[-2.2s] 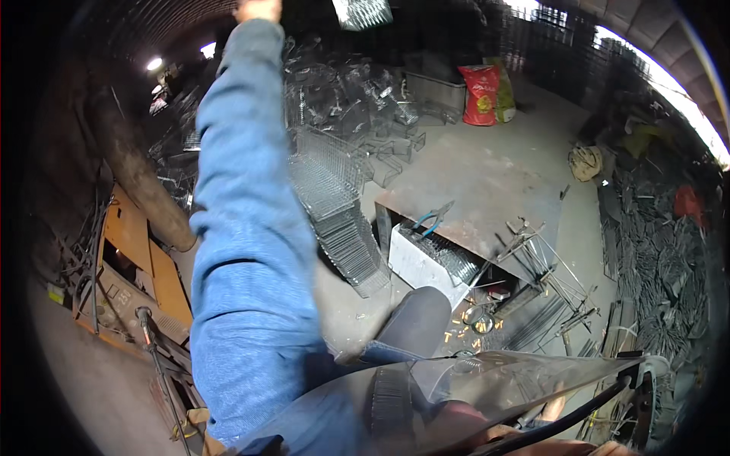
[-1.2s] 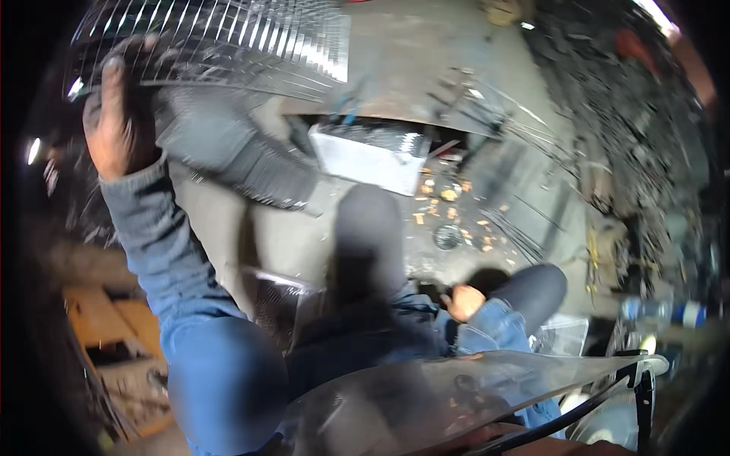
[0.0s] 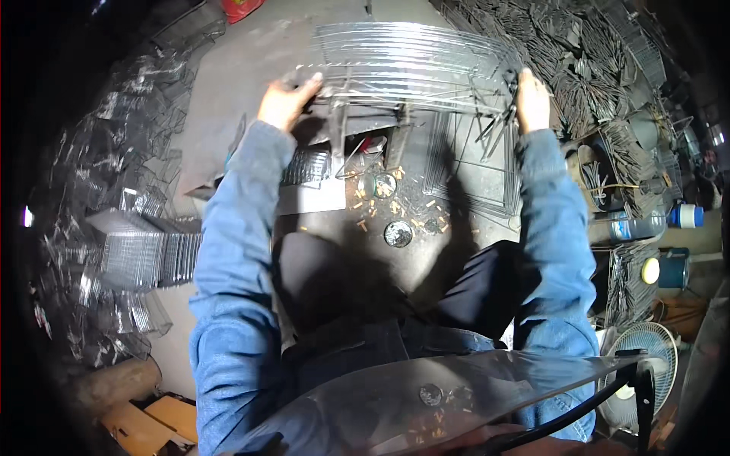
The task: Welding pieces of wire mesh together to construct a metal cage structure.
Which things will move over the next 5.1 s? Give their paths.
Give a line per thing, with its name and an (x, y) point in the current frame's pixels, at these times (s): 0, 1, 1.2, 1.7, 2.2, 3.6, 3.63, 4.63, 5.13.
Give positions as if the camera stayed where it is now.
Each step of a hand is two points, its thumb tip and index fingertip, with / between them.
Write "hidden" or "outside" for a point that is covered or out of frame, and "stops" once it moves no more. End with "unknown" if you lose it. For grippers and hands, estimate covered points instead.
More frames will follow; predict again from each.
bent wire mesh cage body: (416, 63) (404, 79) (404, 79) (404, 79) (404, 79) (421, 70) (419, 71) (418, 77) (421, 77)
rotating metal rod jig: (408, 114) (408, 114) (408, 114) (408, 114) (408, 114) (422, 121) stops
small wire mesh end panel: hidden hidden hidden (277, 356) (242, 356) (434, 150) (433, 150) stops
left hand: (333, 78)/(330, 79) (305, 331)/(291, 321) (299, 329)/(285, 321) (291, 326)/(277, 320) (243, 352)/(242, 348) (448, 162)/(466, 93) (447, 162)/(466, 94) (435, 147)/(452, 94) unknown
right hand: (532, 71)/(524, 83) (501, 115)/(512, 107) (503, 114)/(521, 104) (520, 118)/(532, 111) (525, 104)/(534, 96) (472, 150)/(471, 142) (472, 151)/(471, 143) (456, 151)/(455, 146) (391, 286)/(395, 274)

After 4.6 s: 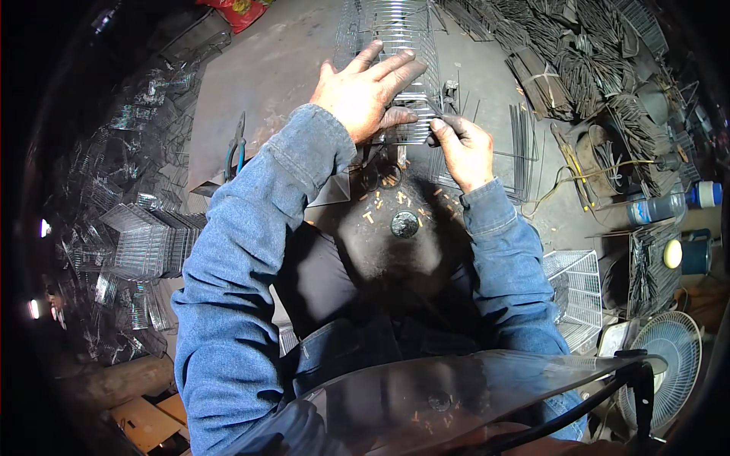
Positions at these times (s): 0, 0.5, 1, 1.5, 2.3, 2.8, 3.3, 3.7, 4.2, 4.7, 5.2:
bent wire mesh cage body: (390, 57) (392, 56) (394, 55) (389, 56) (391, 56) (389, 53) (388, 47) (388, 47) (375, 31) (348, 37) (348, 40)
welding torch: hidden hidden (526, 217) (512, 206) (504, 205) (504, 204) (496, 197) (498, 195) (554, 148) (499, 148) (503, 153)
rotating metal rod jig: (399, 103) (401, 99) (403, 96) (401, 98) (401, 96) (399, 95) (404, 91) (408, 88) (412, 85) (395, 63) (393, 68)
right hand: (438, 125)/(438, 121) (398, 278)/(403, 266) (519, 312)/(532, 244) (510, 244)/(503, 233) (505, 243)/(494, 228) (501, 246)/(495, 227) (488, 244)/(483, 217) (494, 243)/(485, 214) (570, 160)/(553, 151) (508, 150)/(505, 152) (513, 155)/(506, 155)

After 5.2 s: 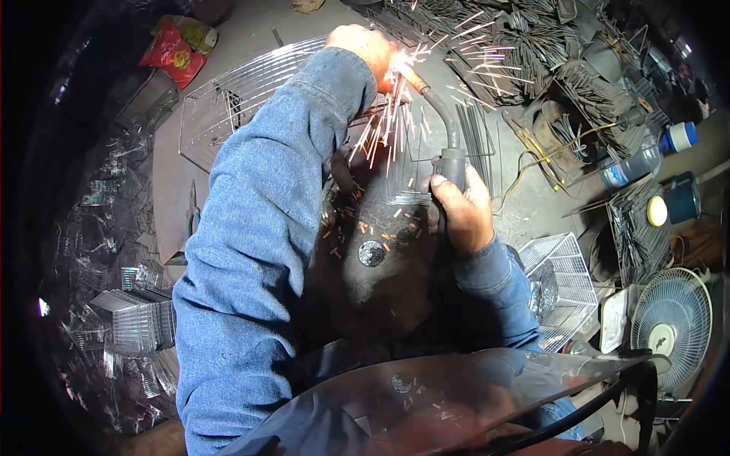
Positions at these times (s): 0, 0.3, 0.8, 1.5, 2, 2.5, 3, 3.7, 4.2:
bent wire mesh cage body: (262, 93) (261, 92) (259, 96) (267, 89) (269, 85) (268, 91) (260, 95) (275, 99) (283, 102)
welding torch: (453, 160) (450, 158) (452, 155) (432, 169) (428, 167) (419, 170) (428, 193) (382, 298) (382, 298)
rotating metal rod jig: (314, 108) (312, 107) (309, 109) (310, 113) (311, 110) (306, 115) (301, 118) (290, 115) (290, 115)
left hand: (390, 85)/(379, 58) (386, 83)/(382, 53) (374, 89)/(376, 45) (362, 70)/(363, 50) (358, 64)/(361, 49) (358, 81)/(366, 46) (351, 84)/(361, 46) (227, 82)/(223, 79) (252, 92)/(235, 75)
right hand: (442, 176)/(437, 177) (439, 179)/(435, 173) (433, 184)/(435, 176) (432, 181)/(421, 179) (427, 180)/(417, 177) (411, 192)/(415, 192) (425, 220)/(429, 214) (512, 306)/(532, 314) (497, 306)/(515, 303)

